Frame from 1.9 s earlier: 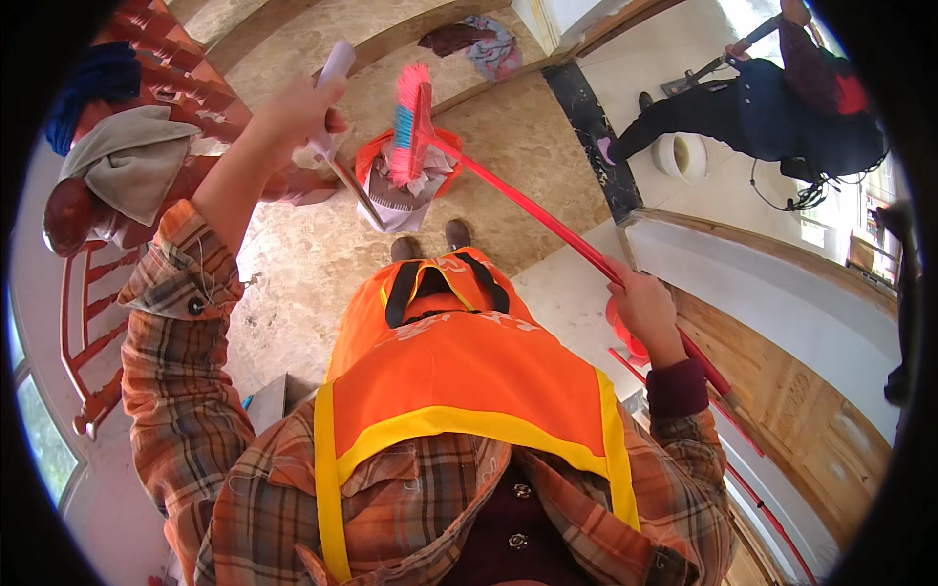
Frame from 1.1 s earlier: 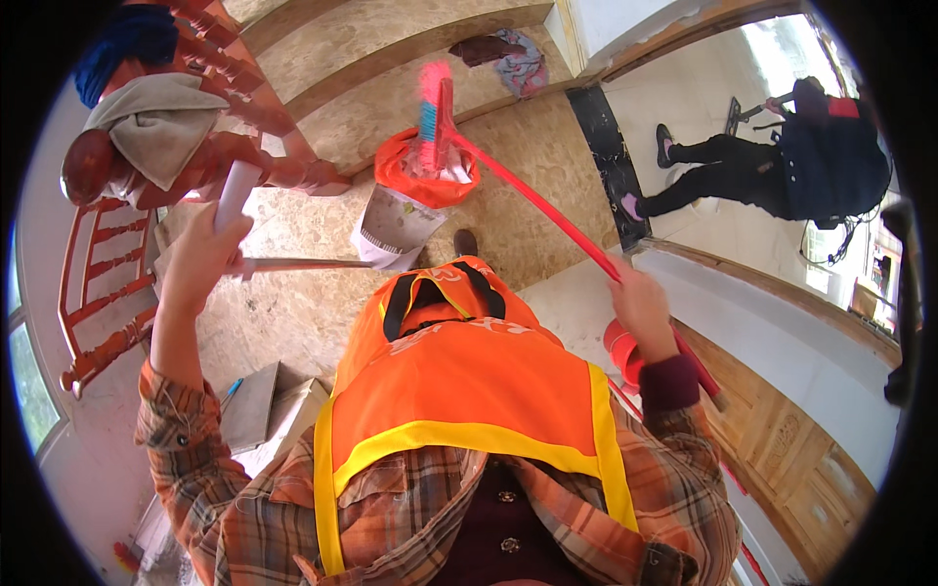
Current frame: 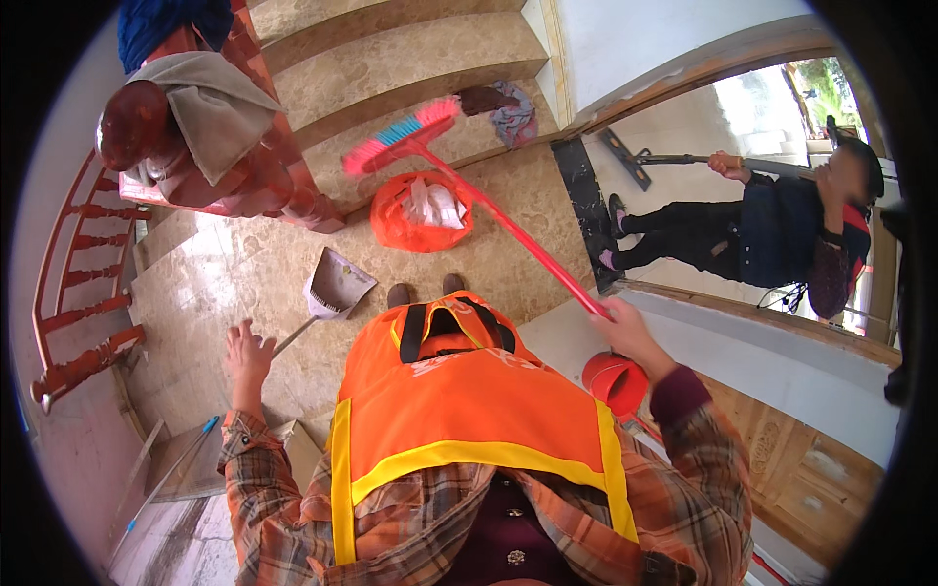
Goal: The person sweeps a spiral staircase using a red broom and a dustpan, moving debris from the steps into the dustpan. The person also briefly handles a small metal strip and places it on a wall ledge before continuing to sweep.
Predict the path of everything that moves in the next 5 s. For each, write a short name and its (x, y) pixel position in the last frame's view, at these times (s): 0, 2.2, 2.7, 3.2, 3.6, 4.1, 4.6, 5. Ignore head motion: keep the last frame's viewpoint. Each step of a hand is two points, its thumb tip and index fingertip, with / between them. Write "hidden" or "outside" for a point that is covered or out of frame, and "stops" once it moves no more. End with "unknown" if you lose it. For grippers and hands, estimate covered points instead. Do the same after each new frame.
red broom: (491, 209) hidden hidden (346, 130) (377, 133) (515, 217) (560, 294) (521, 319)
right hand: (593, 318)/(596, 309) (416, 206)/(421, 196) (360, 218)/(367, 220) (423, 224)/(420, 225) (354, 139)/(339, 158) (529, 224)/(514, 227) (575, 291)/(583, 296) (553, 310)/(544, 316)

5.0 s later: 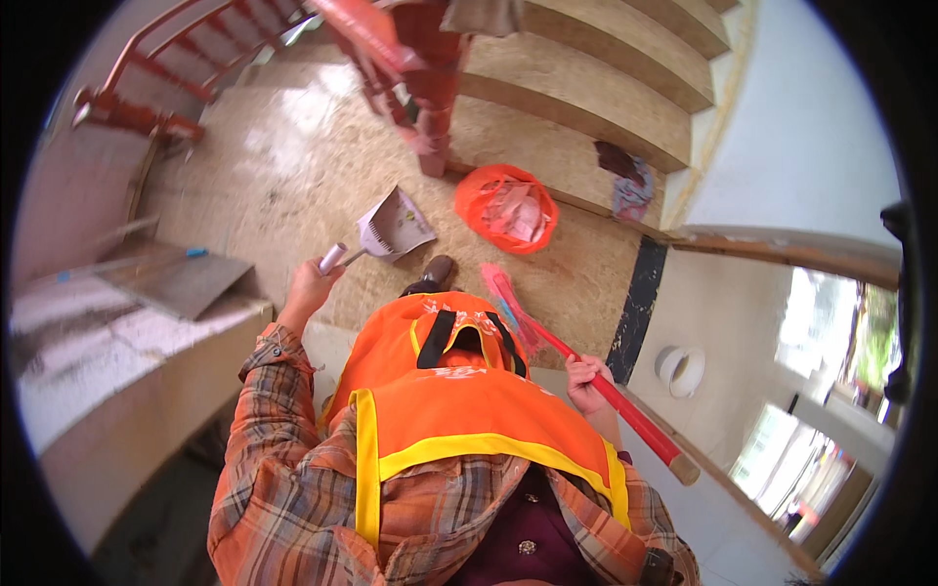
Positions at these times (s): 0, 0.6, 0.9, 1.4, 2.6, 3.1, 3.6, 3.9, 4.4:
red broom: (557, 344) (440, 299) (439, 299) (313, 248) (265, 301) (248, 255) (243, 220) (240, 193) (247, 198)
long-handled lilac dustpan: (375, 243) (326, 325) (319, 343) (317, 357) (390, 381) (359, 355) (346, 372) (332, 368) (296, 341)
left hand: (341, 270)/(328, 270) (252, 382)/(259, 391) (261, 385)/(266, 394) (262, 414)/(269, 422) (348, 454)/(361, 455) (338, 437)/(353, 441) (311, 437)/(325, 442) (295, 434)/(308, 440) (269, 422)/(280, 428)
right hand: (588, 355)/(578, 354) (467, 318)/(466, 328) (511, 355)/(511, 337) (368, 273)/(364, 254) (277, 236)/(276, 240) (266, 193)/(264, 196) (269, 157)/(268, 154) (288, 159)/(287, 152) (283, 174)/(287, 174)

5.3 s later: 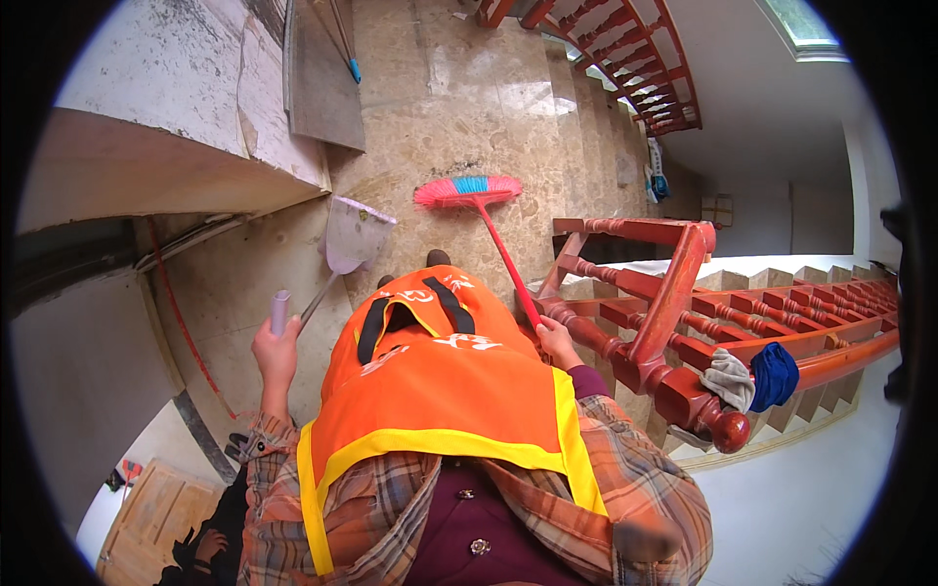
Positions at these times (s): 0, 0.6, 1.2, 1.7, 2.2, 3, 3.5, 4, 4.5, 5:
red broom: (501, 249) (511, 238) (541, 256) (535, 241) (527, 229) (512, 224) (508, 225) (508, 224) (513, 224) (541, 242)
long-handled lilac dustpan: (343, 264) (360, 258) stops
left hand: (294, 319)/(287, 328) (324, 292)/(314, 300) (322, 274)/(304, 267) (276, 285)/(286, 296) (297, 313)/(291, 308) (314, 334)/(309, 339) (320, 340)/(318, 344) (298, 374)/(281, 381) (283, 338)/(291, 348) (346, 292)/(318, 269)
right hand: (537, 326)/(538, 319) (542, 326)/(543, 317) (566, 282)/(564, 290) (575, 263)/(570, 270) (574, 241)/(569, 246) (563, 234)/(561, 237) (562, 227)/(561, 233) (564, 226)/(562, 230) (563, 230)/(560, 234) (552, 249)/(551, 251)

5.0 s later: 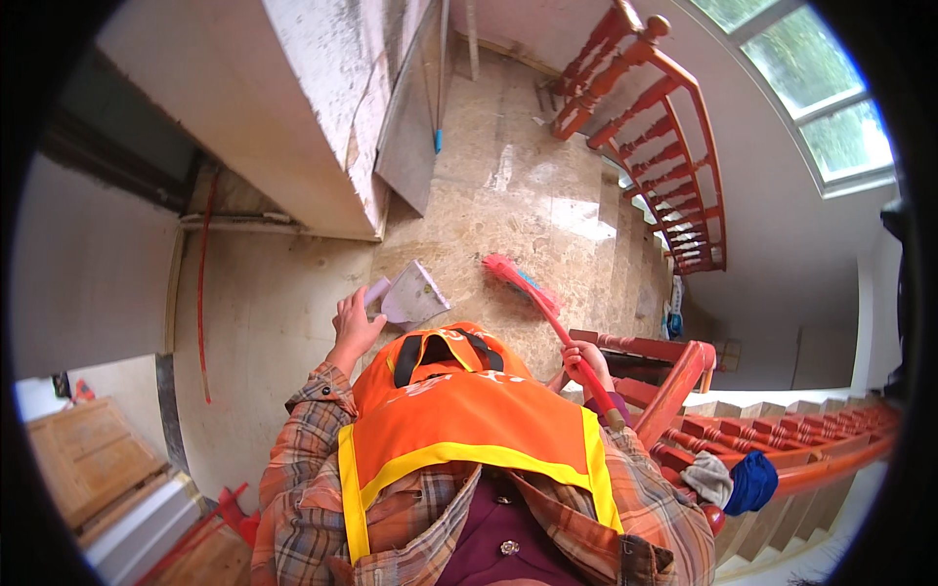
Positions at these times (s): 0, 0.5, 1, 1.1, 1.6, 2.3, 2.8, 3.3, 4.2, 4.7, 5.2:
red broom: (561, 333) (549, 336) (542, 339) (541, 338) (557, 319) (589, 234) stops
long-handled lilac dustpan: (402, 305) (404, 302) (404, 299) (404, 299) (395, 299) (419, 282) stops
left hand: (383, 318)/(366, 290) (384, 309)/(374, 299) (382, 305)/(375, 298) (380, 303)/(372, 297) (362, 298)/(354, 293) (378, 238)/(376, 252) (407, 185)/(399, 196) (398, 70)/(408, 91) (405, 63)/(430, 89) (398, 130)/(439, 158) (387, 135)/(466, 106)
right hand: (569, 340)/(567, 342) (553, 356)/(552, 357) (544, 365)/(544, 369) (540, 369)/(542, 372) (555, 367)/(556, 366) (596, 258)/(597, 261) (600, 247)/(601, 250) (605, 236)/(605, 237) (602, 226)/(596, 227) (608, 232)/(602, 235) (611, 233)/(604, 236)

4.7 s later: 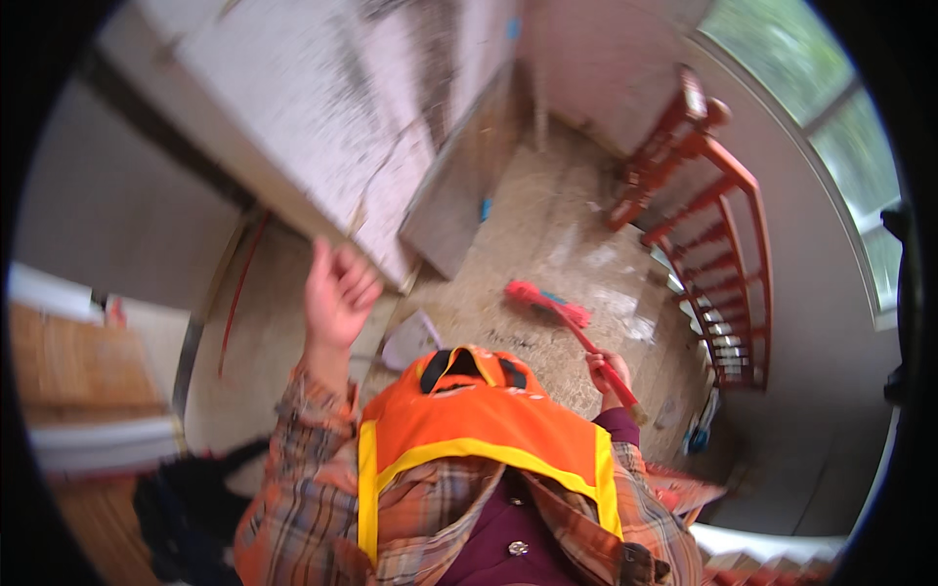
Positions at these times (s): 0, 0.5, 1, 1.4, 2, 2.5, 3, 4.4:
red broom: (582, 338) (579, 337) (579, 336) (580, 337) (582, 340) (593, 336) (614, 252) (628, 101)
long pale metal strip: (539, 88) (539, 88) (539, 88) (539, 88) (539, 88) (539, 88) (539, 88) (539, 21)
left hand: (316, 238)/(338, 270) (294, 248)/(359, 227) (281, 255)/(362, 223) (399, 303)/(345, 216) (422, 282)/(400, 236) (461, 288)/(458, 274) (495, 187)/(492, 182) (554, 25)/(537, 25)
right hand: (597, 347)/(591, 349) (601, 348)/(593, 350) (599, 349)/(595, 349) (599, 350)/(595, 350) (596, 353)/(593, 354) (598, 351)/(602, 354) (619, 259)/(622, 262) (648, 111)/(637, 108)

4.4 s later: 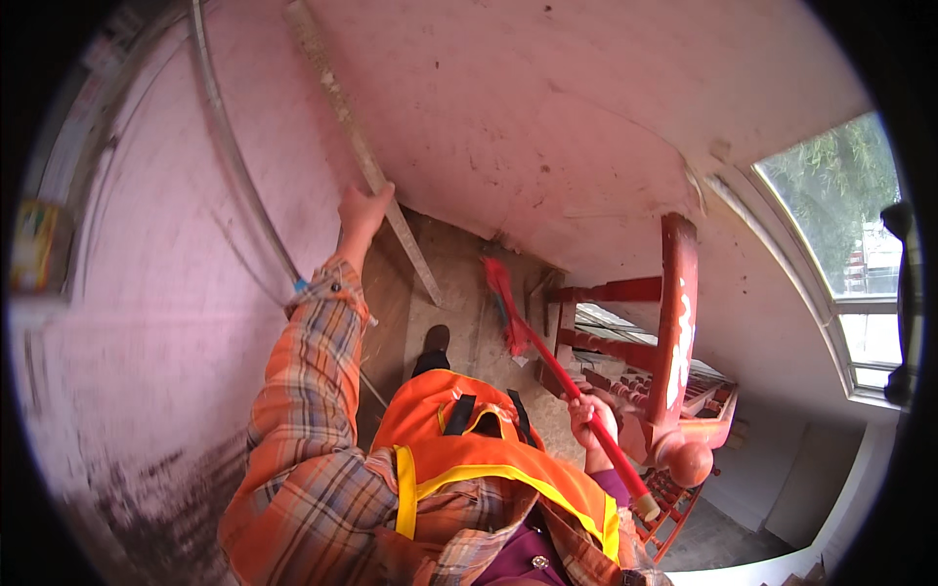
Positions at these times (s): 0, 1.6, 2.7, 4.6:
red broom: (554, 366) (597, 350) (547, 235) (545, 331)
long pale metal strip: (363, 158) (307, 343) (333, 327) (332, 98)
left hand: (391, 188)/(361, 186) (353, 345)/(335, 329) (371, 340)/(353, 326) (347, 100)/(321, 102)
right hand: (586, 395)/(567, 396) (639, 376)/(633, 377) (658, 375)/(638, 346) (548, 343)/(546, 349)

